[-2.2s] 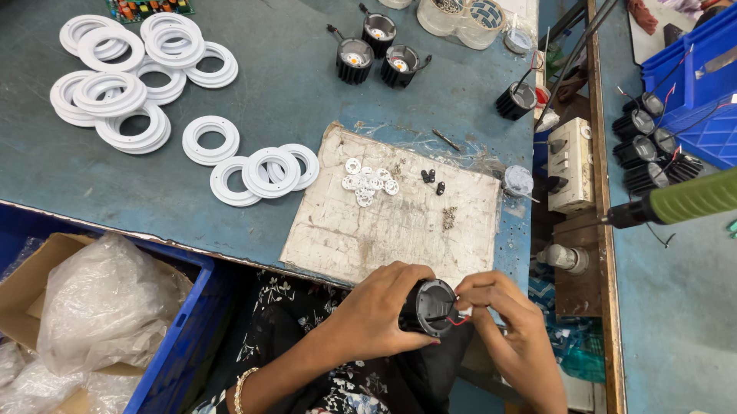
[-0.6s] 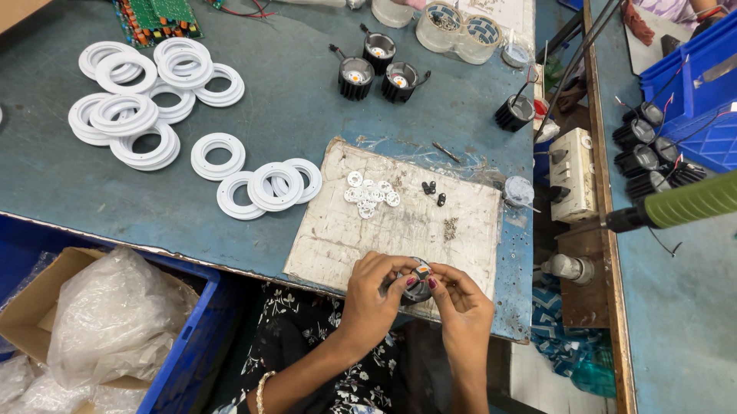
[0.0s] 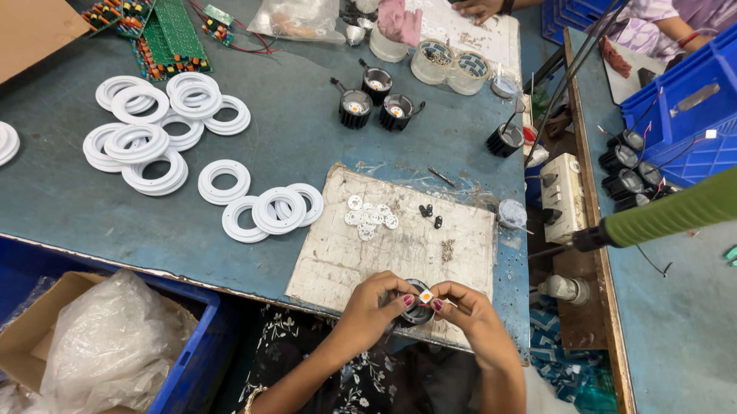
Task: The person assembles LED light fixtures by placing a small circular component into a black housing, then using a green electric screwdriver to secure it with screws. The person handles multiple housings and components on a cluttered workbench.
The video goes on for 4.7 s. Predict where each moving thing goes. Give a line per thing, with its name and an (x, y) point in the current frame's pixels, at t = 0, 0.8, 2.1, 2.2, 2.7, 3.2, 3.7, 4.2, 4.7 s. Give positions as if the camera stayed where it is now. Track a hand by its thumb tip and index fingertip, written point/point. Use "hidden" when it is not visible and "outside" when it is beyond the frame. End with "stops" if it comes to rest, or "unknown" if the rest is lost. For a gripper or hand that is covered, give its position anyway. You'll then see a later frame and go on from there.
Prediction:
small white LED holder disc: hidden (416, 231) (420, 302) (419, 303) (417, 306) (417, 308) (417, 308) (413, 311) (414, 314)
left hand: (408, 304)/(412, 299) (405, 294)/(406, 296) (412, 309)/(409, 305) (412, 308)/(408, 305) (409, 311)/(400, 304) (405, 309)/(404, 302) (406, 310)/(406, 289) (404, 315)/(401, 286) (409, 319)/(405, 292)
right hand: (436, 304)/(428, 300) (414, 244)/(418, 225) (423, 318)/(428, 294) (424, 317)/(427, 293) (427, 316)/(425, 306) (424, 317)/(422, 308) (431, 316)/(429, 308) (427, 322)/(427, 307) (421, 322)/(422, 310)

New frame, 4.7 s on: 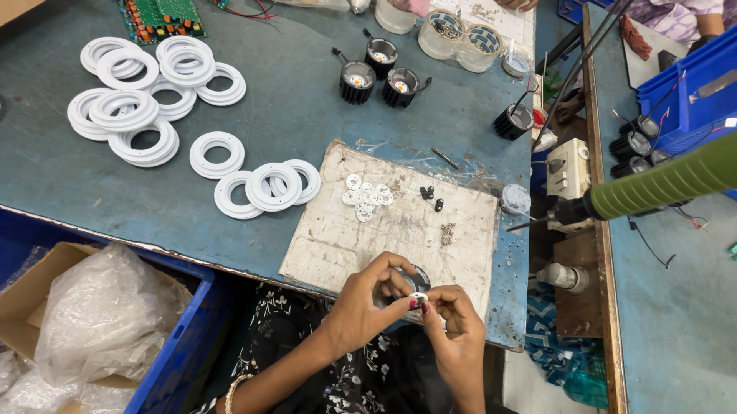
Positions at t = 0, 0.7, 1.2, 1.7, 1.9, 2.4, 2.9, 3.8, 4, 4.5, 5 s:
left hand: (413, 305)/(410, 277) (415, 296)/(414, 290) (410, 298)/(410, 293) (406, 299)/(410, 292) (406, 296)/(408, 290) (410, 300)/(410, 293) (413, 303)/(411, 299) (409, 298)/(411, 294) (410, 304)/(411, 298) (406, 299)/(411, 293) (409, 296)/(412, 291)
right hand: (424, 307)/(427, 295) (425, 304)/(425, 294) (425, 303)/(422, 294) (422, 301)/(420, 293) (424, 301)/(419, 293) (426, 301)/(422, 293) (423, 303)/(421, 298) (423, 304)/(417, 296) (425, 303)/(420, 296) (531, 246)/(536, 239) (534, 216)/(538, 212)

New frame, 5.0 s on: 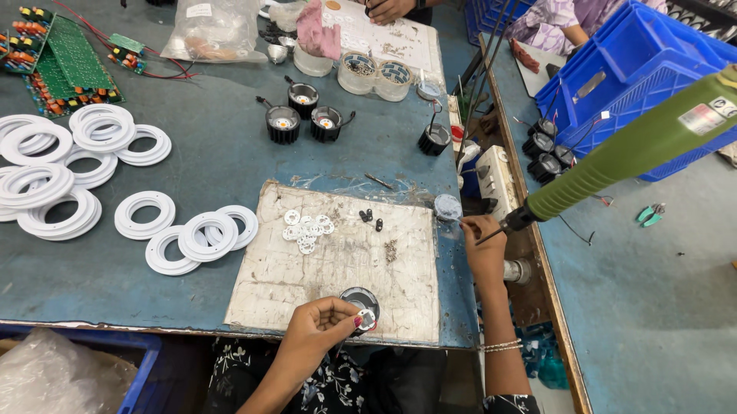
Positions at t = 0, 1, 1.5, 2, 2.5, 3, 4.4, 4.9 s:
thin paste applicator stick: (461, 222) (461, 216) (459, 217) (469, 218) (458, 232) (465, 248) (369, 328) (363, 331)
right hand: (462, 224)/(464, 219) (466, 222)/(466, 218) (463, 217)/(461, 216) (482, 223)/(480, 222) (469, 233)/(466, 231) (481, 257)/(474, 255) (384, 341)/(387, 333) (384, 345)/(382, 335)

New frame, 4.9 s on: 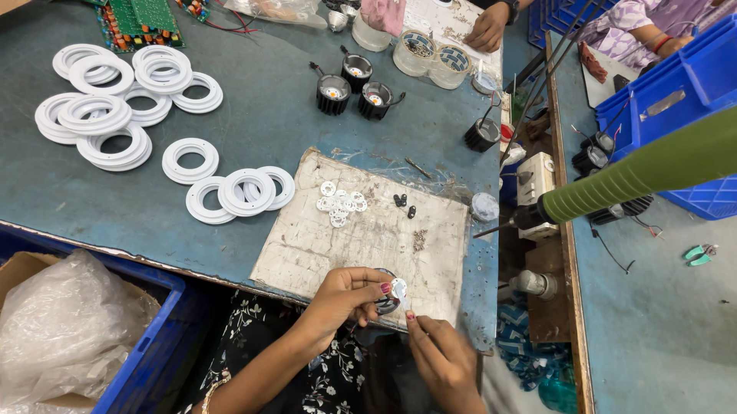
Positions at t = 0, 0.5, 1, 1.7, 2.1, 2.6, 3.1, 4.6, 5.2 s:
thin paste applicator stick: (405, 305) (411, 305) (433, 291) (494, 215) hidden hidden hidden hidden hidden
left hand: (382, 287)/(391, 285) (383, 287)/(392, 285) (381, 286)/(390, 284) (378, 285)/(388, 283) (377, 286)/(387, 283) (380, 292)/(386, 280) (376, 306)/(383, 290) (381, 288)/(379, 283) (386, 310)/(374, 262)
right hand: (411, 326)/(412, 316) (428, 335)/(422, 316) (450, 306)/(444, 299) (503, 227)/(501, 218) (425, 300)/(418, 280) (407, 296)/(398, 284) (406, 296)/(397, 285) (402, 291)/(398, 287) (402, 294)/(398, 293)

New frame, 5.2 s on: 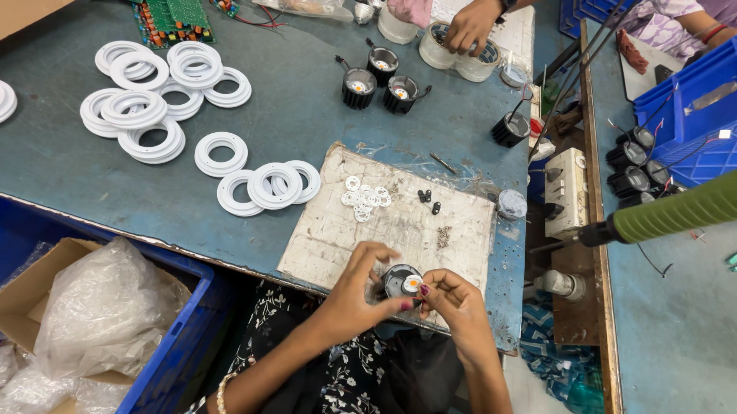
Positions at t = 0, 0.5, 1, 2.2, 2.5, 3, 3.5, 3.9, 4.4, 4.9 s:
black round light housing: (401, 286) (401, 289) (399, 291) (388, 292) (390, 291) (391, 300) stops
small white LED holder disc: (412, 284) (416, 294) (403, 291) (388, 290) (389, 290) (391, 298) stops
left hand: (407, 305)/(396, 257) (404, 317)/(386, 246) (405, 316)/(385, 261) (383, 321)/(392, 299) (371, 316)/(399, 298) (376, 331)/(396, 308) (372, 327)/(387, 302) (371, 326)/(385, 303) (372, 325)/(392, 302) (373, 329)/(394, 307)
right hand: (424, 290)/(420, 288) (428, 299)/(425, 295) (414, 300)/(417, 296) (399, 292)/(402, 292) (401, 293)/(401, 290) (377, 346)/(368, 338) (376, 327)/(378, 328) (379, 334)/(381, 326) (405, 318)/(407, 301) (389, 328)/(394, 277)

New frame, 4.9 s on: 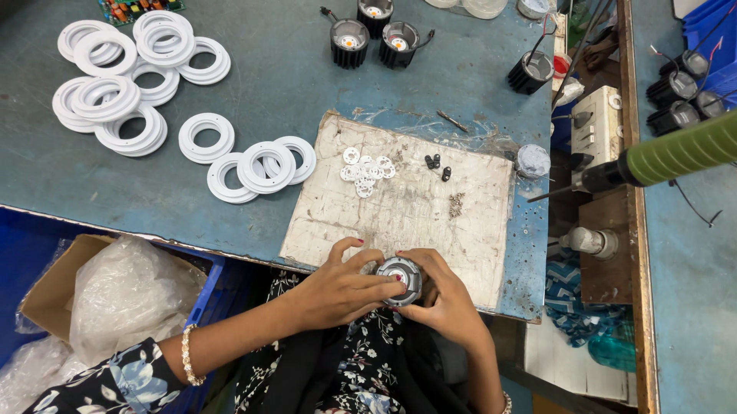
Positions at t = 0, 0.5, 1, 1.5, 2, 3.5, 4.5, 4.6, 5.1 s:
green electric screwdriver: (673, 154) (673, 154) (673, 154) (673, 154) (673, 154) (673, 154) (673, 154) (673, 154) (681, 173)
right hand: (397, 310)/(400, 256) (400, 310)/(399, 254) (462, 233)/(460, 217) (440, 221)/(437, 210) (450, 220)/(448, 215) (519, 221)/(531, 227) (524, 240)/(522, 209) (551, 240)/(551, 198) outside

